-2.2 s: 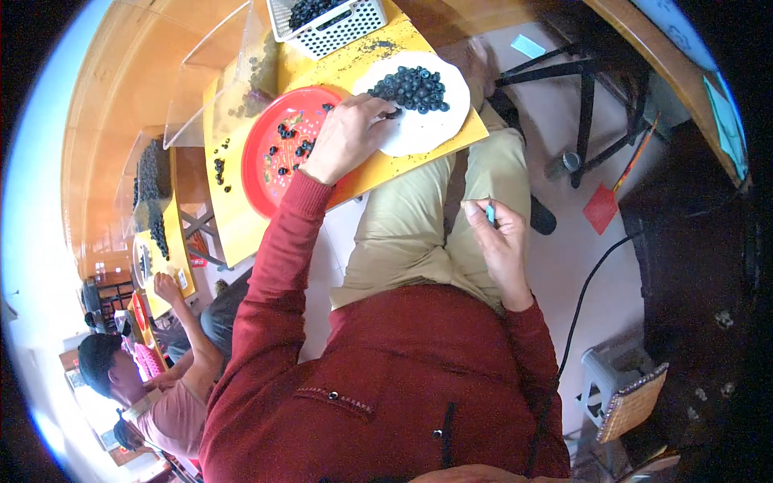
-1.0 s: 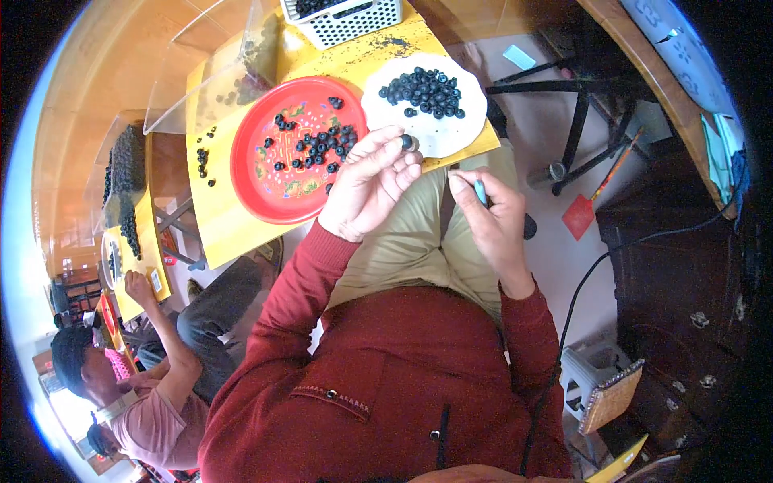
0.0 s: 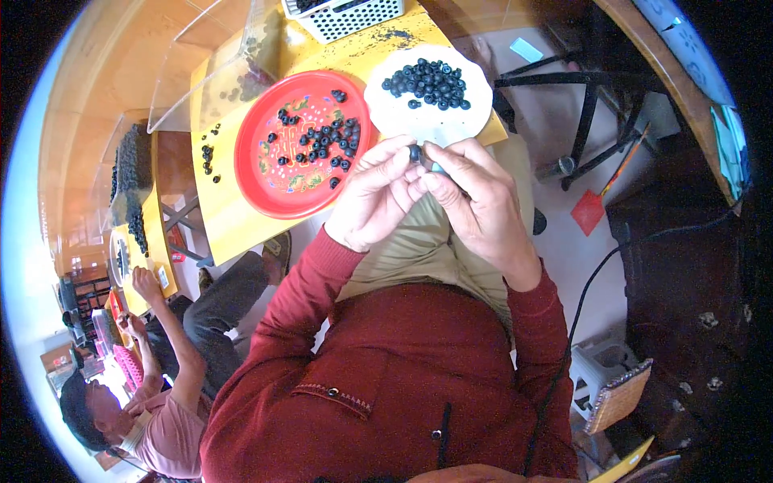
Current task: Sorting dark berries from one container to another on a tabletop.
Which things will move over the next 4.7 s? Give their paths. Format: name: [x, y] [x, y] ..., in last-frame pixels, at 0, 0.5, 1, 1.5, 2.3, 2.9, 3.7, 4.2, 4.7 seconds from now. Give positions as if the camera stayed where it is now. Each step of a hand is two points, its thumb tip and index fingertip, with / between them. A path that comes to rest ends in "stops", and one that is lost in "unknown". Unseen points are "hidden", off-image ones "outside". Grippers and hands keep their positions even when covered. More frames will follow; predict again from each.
teal utility knife: [442, 173] [457, 179] [489, 182] [476, 191] [487, 189] [465, 203] [483, 217] [491, 228] [496, 255]
dark berry: [414, 153] [425, 158] [434, 166] [437, 174] [440, 185] [433, 182] [350, 128] hidden hidden
left hand: [392, 154]/[412, 134] [408, 160]/[422, 139] [415, 170]/[428, 154] [424, 182]/[435, 173] [419, 182]/[432, 173] [417, 182]/[430, 172] [345, 137]/[347, 128] [390, 116]/[389, 101] [419, 119]/[421, 109]
right hand: [433, 177]/[431, 149] [447, 183]/[445, 154] [478, 178]/[475, 153] [454, 188]/[450, 179] [464, 183]/[451, 181] [452, 210]/[453, 169] [474, 213]/[471, 185] [492, 222]/[484, 203] [501, 223]/[486, 217]

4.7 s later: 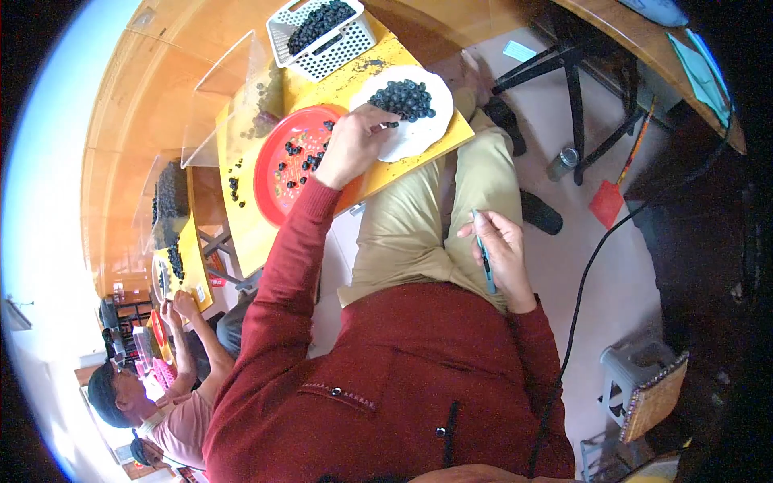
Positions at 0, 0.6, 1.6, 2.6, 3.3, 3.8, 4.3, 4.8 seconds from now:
teal utility knife: [482, 248] [473, 231] [391, 170] [366, 171] [390, 159] [416, 170] [455, 182] [487, 200]
dark berry: [393, 123] [370, 148] [366, 158] [346, 160] [350, 162] [370, 185] [334, 146] hidden
left hand: [391, 134]/[393, 125] [368, 153]/[366, 140] [360, 164]/[367, 152] [340, 168]/[351, 153] [345, 168]/[355, 156] [363, 191]/[376, 178] [331, 156]/[326, 146] [421, 122]/[428, 107]
right hand: [480, 215]/[469, 213] [463, 192]/[450, 200] [386, 176]/[384, 154] [362, 178]/[357, 154] [380, 162]/[383, 143] [390, 170]/[391, 173] [433, 177]/[433, 180] [466, 193]/[465, 196]

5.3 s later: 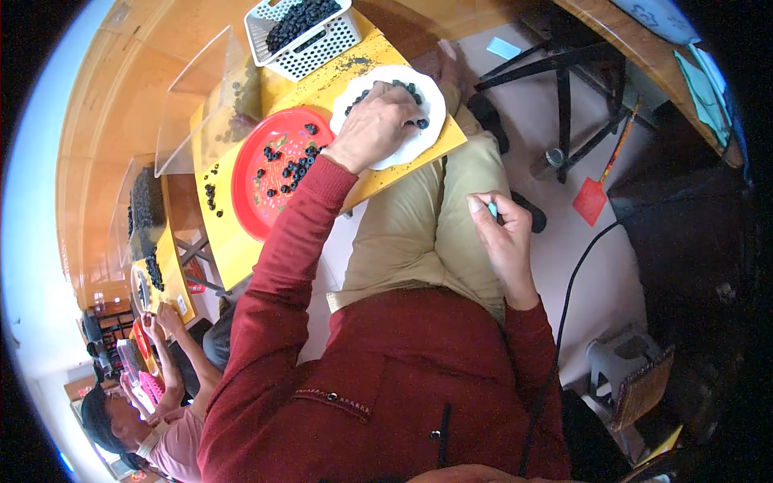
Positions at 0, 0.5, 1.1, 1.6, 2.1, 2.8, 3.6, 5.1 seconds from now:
teal utility knife: [493, 211] [494, 208] [454, 176] [435, 185] [418, 193] [426, 200] [445, 203] [460, 216]
dark berry: [423, 123] [419, 126] [412, 168] [393, 166] [396, 173] [406, 181] [412, 200] hidden
left hand: [412, 132]/[420, 116] [415, 138]/[417, 121] [412, 178]/[412, 164] [378, 169]/[388, 157] [380, 174]/[394, 163] [389, 181]/[404, 170] [395, 198]/[410, 190] [340, 158]/[340, 148]
right hand: [473, 202]/[469, 206] [472, 197]/[469, 198] [421, 164]/[420, 165] [408, 187]/[414, 164] [405, 196]/[411, 171] [415, 207]/[418, 175] [431, 208]/[432, 180] [435, 210]/[432, 215]

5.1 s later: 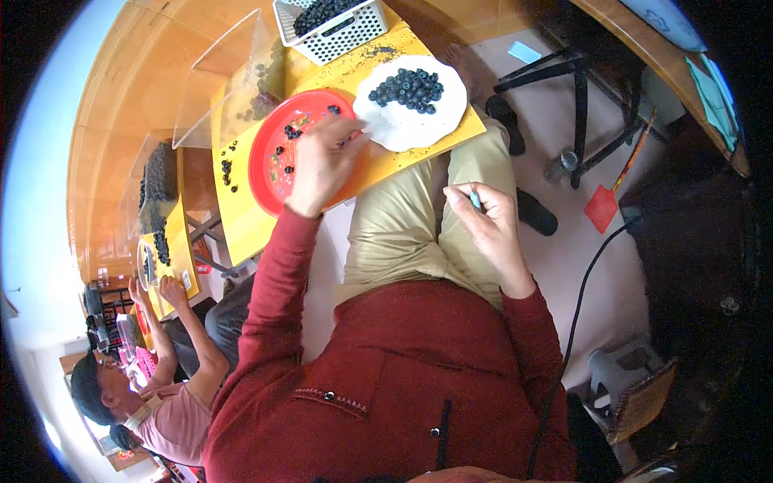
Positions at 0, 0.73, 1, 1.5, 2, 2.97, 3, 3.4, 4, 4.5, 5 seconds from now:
teal utility knife: [476, 202] [487, 206] [489, 197] [476, 177] [439, 160] [426, 164] [426, 164] [434, 165] [441, 166] [467, 156] [472, 172]
dark berry: hidden [431, 110] [425, 123] [391, 128] [389, 140] [399, 146] [400, 146] [405, 148] [409, 149] [414, 160] [430, 173]
left hand: [361, 138]/[361, 128] [426, 118]/[432, 109] [420, 129]/[425, 121] [381, 134]/[385, 123] [376, 146]/[382, 133] [384, 148]/[392, 142] [385, 149]/[393, 142] [391, 152]/[398, 143] [396, 151]/[403, 142] [402, 162]/[412, 154] [418, 170]/[427, 162]
right hand: [452, 194]/[448, 199] [467, 200]/[461, 205] [468, 185]/[462, 190] [451, 165]/[447, 170] [412, 154]/[414, 148] [401, 165]/[415, 149] [402, 165]/[416, 148] [410, 165]/[421, 147] [415, 167]/[425, 148] [444, 153]/[451, 138] [440, 167]/[439, 167]

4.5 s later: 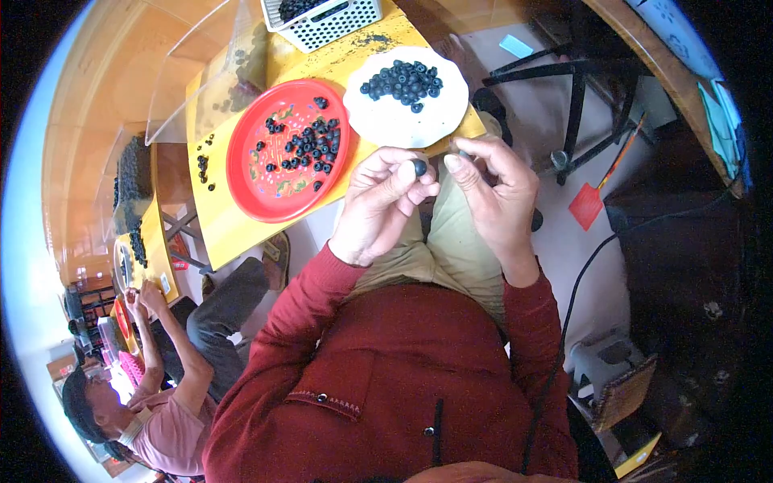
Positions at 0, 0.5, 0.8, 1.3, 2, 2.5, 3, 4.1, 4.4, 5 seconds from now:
teal utility knife: [475, 165] [481, 185] [485, 196] [502, 223] [514, 243] [508, 245] [512, 240] [515, 243] [502, 239] [512, 235]
dark berry: [418, 168] [434, 183] [377, 169] hidden hidden hidden hidden hidden hidden hidden
dark berry: [417, 107] [417, 107] [417, 107] [417, 107] [423, 111] [417, 135] [430, 161] [467, 211] [472, 198] [485, 204]
left hand: [404, 169]/[415, 160] [421, 179]/[431, 170] [368, 171]/[369, 161] [372, 130]/[375, 116] [418, 119]/[430, 109] [414, 143]/[414, 126] [421, 164]/[423, 148] [450, 209]/[467, 198] [454, 197]/[468, 184] [470, 202]/[483, 190]
right hand: [450, 161]/[459, 144] [448, 179]/[445, 177] [458, 187]/[454, 188] [479, 212]/[475, 215] [495, 232]/[492, 232] [497, 244]/[493, 235] [499, 240]/[497, 227] [488, 219]/[480, 214] [487, 242]/[497, 199] [496, 235]/[510, 201]

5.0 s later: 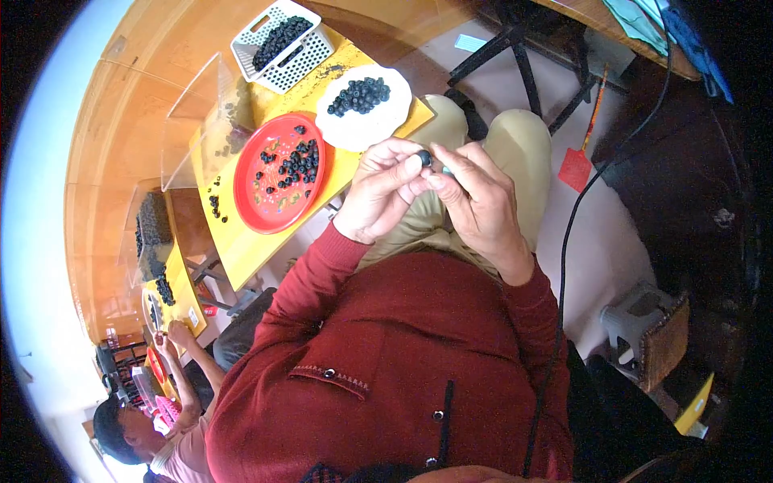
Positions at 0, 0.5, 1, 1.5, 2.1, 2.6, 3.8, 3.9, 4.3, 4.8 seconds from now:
teal utility knife: [449, 173] [452, 174] [435, 165] [435, 155] [447, 160] [460, 171] [449, 181] [449, 180] [458, 179] [379, 142]
dark berry: [423, 158] [427, 161] [408, 159] [397, 169] [301, 142] hidden hidden hidden hidden hidden
dark berry: hidden hidden hidden hidden hidden [330, 110] [341, 129] [343, 131] [344, 135] [344, 137]
left hand: [410, 160]/[418, 147] [414, 164]/[420, 151] [395, 164]/[401, 150] [384, 175]/[390, 165] [301, 154]/[295, 148] [326, 119]/[330, 104] [336, 135]/[333, 129] [337, 138]/[335, 130] [334, 141]/[338, 130] [335, 144]/[339, 132]
right hand: [435, 176]/[438, 147] [437, 179]/[439, 148] [422, 166]/[421, 142] [402, 158]/[398, 156] [421, 157]/[418, 165] [437, 163]/[432, 172] [430, 163]/[424, 174] [433, 163]/[428, 175] [438, 166]/[434, 173] [370, 147]/[370, 129]

